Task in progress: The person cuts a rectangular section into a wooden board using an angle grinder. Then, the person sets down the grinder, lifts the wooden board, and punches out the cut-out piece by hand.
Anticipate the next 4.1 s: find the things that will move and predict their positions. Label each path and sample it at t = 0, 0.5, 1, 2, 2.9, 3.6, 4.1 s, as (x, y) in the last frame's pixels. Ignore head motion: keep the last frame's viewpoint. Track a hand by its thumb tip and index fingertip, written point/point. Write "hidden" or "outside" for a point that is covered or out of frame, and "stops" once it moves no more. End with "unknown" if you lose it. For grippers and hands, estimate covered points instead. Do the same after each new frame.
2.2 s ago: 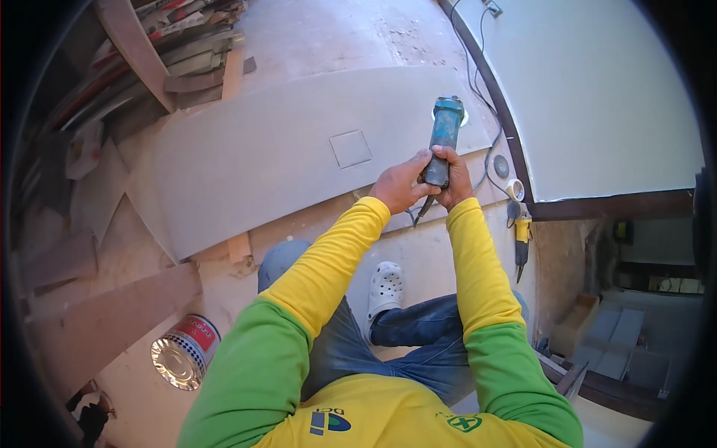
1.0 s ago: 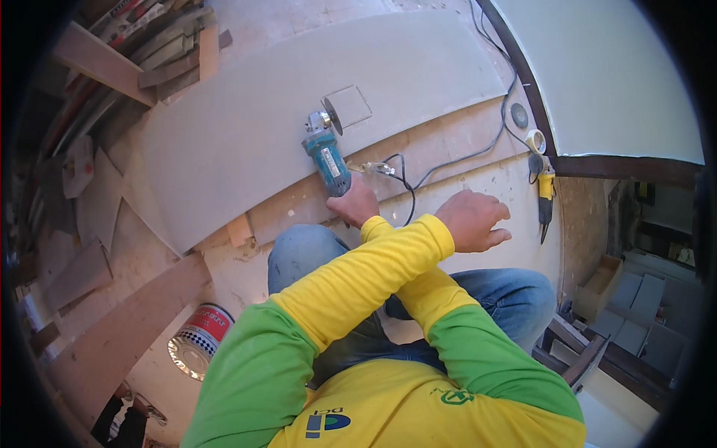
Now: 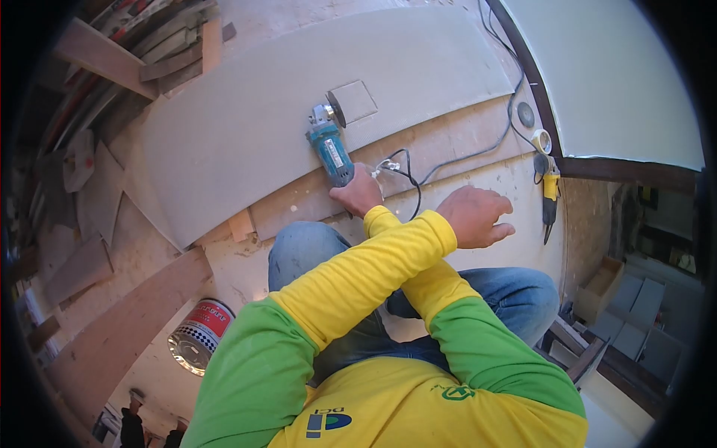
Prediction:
teal angle grinder: (330, 147) (327, 136) (327, 138) (328, 138) (375, 127) stops
left hand: (509, 228)/(504, 211) (509, 227)/(503, 209) (508, 232)/(502, 213) (511, 232)/(505, 214) (525, 241)/(520, 223) unknown
right hand: (336, 186)/(352, 171) (332, 175)/(351, 157) (333, 177)/(353, 160) (336, 177)/(353, 162) (379, 166)/(396, 151) stops

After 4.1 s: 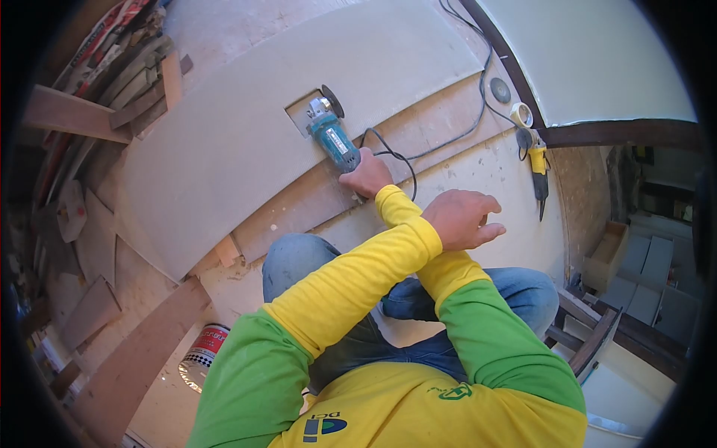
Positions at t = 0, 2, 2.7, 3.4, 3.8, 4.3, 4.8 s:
teal angle grinder: (333, 136) (326, 129) (331, 132) (331, 135) (309, 122) (378, 80) (368, 50)
right hand: (346, 174)/(361, 157) (334, 165)/(351, 148) (342, 171)/(359, 153) (343, 173)/(360, 155) (340, 181)/(355, 157) (411, 135)/(420, 101) (389, 89)/(394, 67)

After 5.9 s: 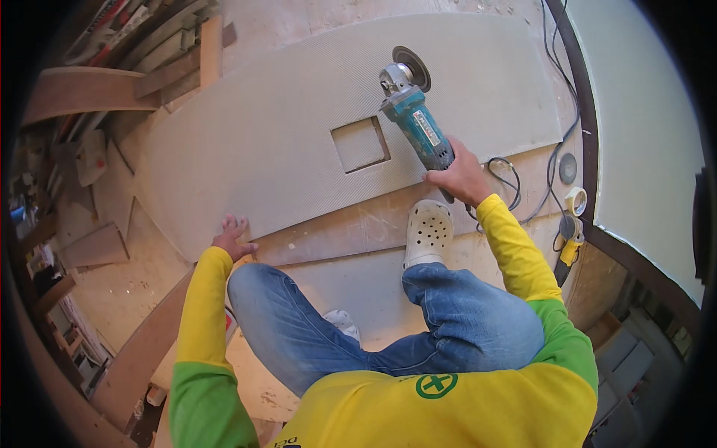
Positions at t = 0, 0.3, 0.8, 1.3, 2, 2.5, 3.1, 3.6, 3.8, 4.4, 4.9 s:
teal angle grinder: (417, 121) (397, 156) (380, 171) (376, 172) (368, 197) (396, 181) (458, 192) (483, 209) (501, 205) (536, 191) (530, 192)
right hand: (428, 172)/(436, 140) (429, 193)/(431, 164) (416, 205)/(417, 180) (412, 205)/(412, 179) (398, 237)/(404, 206) (412, 235)/(423, 205) (447, 247)/(451, 222) (471, 250)/(472, 231) (484, 240)/(493, 223) (522, 217)/(546, 217) (513, 218)/(538, 218)

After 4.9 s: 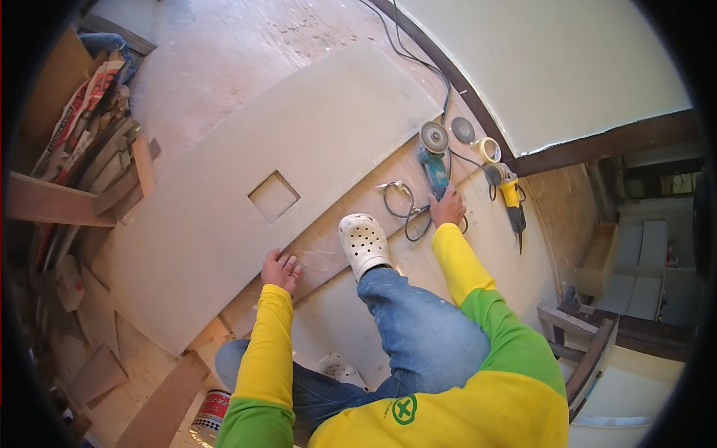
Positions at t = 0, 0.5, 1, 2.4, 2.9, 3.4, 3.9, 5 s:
teal angle grinder: (434, 165) (439, 178) (440, 179) (450, 119) stops
long pale wooden board: (245, 208) (245, 209) (238, 205) (155, 109) (152, 107) (159, 106) (163, 103) (156, 104)
left hand: (274, 245)/(278, 247) (272, 248)/(277, 248) (264, 253)/(266, 251) (201, 301)/(188, 306) (108, 296)/(108, 299) (223, 49)/(211, 49) (273, 72)/(265, 66) unknown
right hand: (431, 194)/(452, 179) (435, 207)/(457, 194) (442, 205)/(467, 196) outside outside outside outside outside

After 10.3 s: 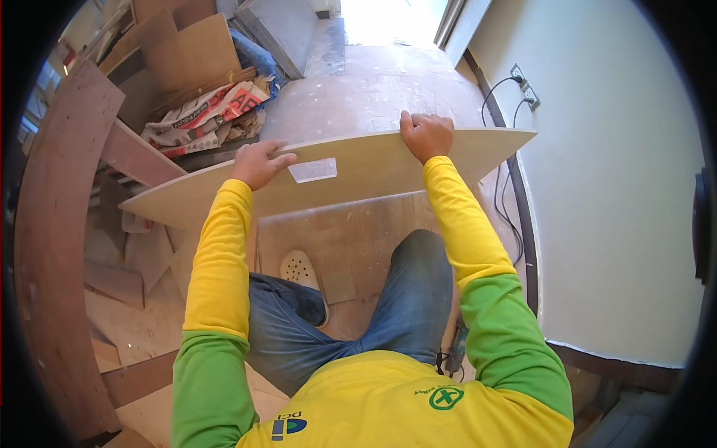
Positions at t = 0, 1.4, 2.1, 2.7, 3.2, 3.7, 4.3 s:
long pale wooden board: (288, 183) (309, 181) (299, 184) stops
left hand: (294, 155)/(282, 141) (293, 139)/(283, 135) stops
right hand: (405, 111)/(414, 126) (345, 259)/(349, 254) stops

